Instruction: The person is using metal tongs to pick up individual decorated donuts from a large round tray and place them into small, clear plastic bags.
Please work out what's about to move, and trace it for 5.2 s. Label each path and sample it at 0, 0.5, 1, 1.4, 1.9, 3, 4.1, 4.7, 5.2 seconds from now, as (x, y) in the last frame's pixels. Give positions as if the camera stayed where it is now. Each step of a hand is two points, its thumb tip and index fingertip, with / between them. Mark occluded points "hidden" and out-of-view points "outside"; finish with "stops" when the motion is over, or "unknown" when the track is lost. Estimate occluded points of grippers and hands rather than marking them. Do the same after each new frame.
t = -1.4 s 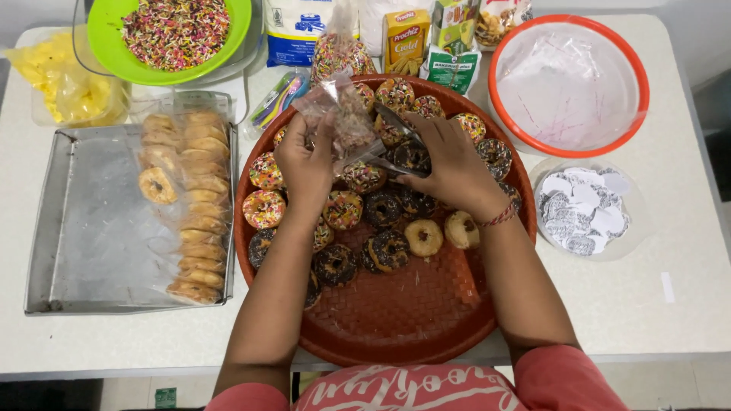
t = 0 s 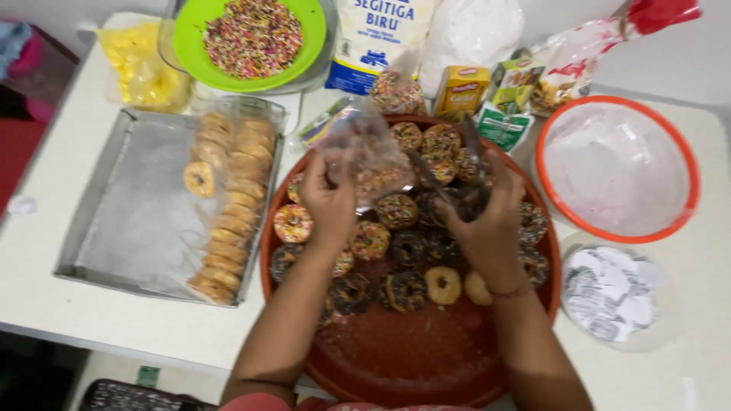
metal tongs: (455, 174) (494, 169) (494, 185) (521, 188) (491, 347) (516, 358) (447, 200) (443, 202) (452, 197)
small clear plastic bag: (363, 154) (382, 172) (394, 164) (381, 156) (395, 147) (394, 152) (392, 138) (400, 138) (406, 135)
plain pale donut: (443, 285) (443, 285) (443, 285) (443, 285) (443, 285) (469, 302) (416, 159) (411, 160) (424, 153)
left hand: (346, 153)/(348, 163) (367, 185)/(370, 192) (371, 165)/(370, 171) (359, 155)/(360, 160) (358, 151)/(371, 145) (363, 151)/(362, 142) (362, 132)/(365, 145) (395, 138)/(392, 139) (404, 150)/(405, 139)
right hand: (442, 202)/(497, 153) (473, 197)/(528, 147) (471, 210)/(540, 169) (495, 222)/(537, 190) (490, 380)/(512, 333) (520, 402)/(542, 346) (442, 232)/(470, 193) (443, 230)/(468, 192) (446, 225)/(475, 188)

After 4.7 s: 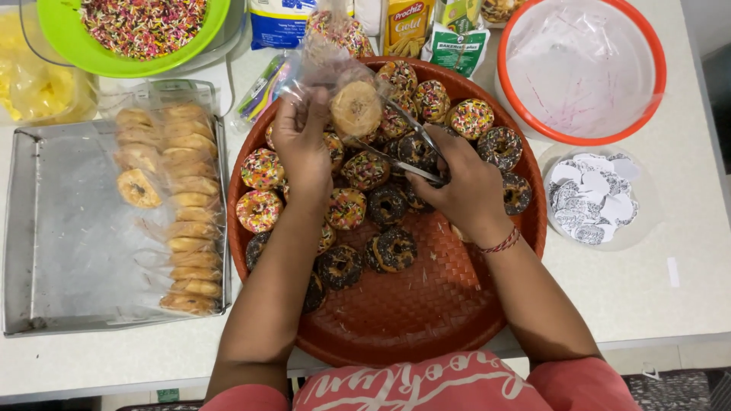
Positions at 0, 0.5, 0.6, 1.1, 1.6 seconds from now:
plain pale donut: (356, 108) (369, 96) (366, 98) (360, 100) (352, 97)
left hand: (328, 86)/(325, 89) (345, 98)/(342, 85) (355, 97)/(354, 89) (362, 100)/(361, 102) (359, 101)/(345, 83)

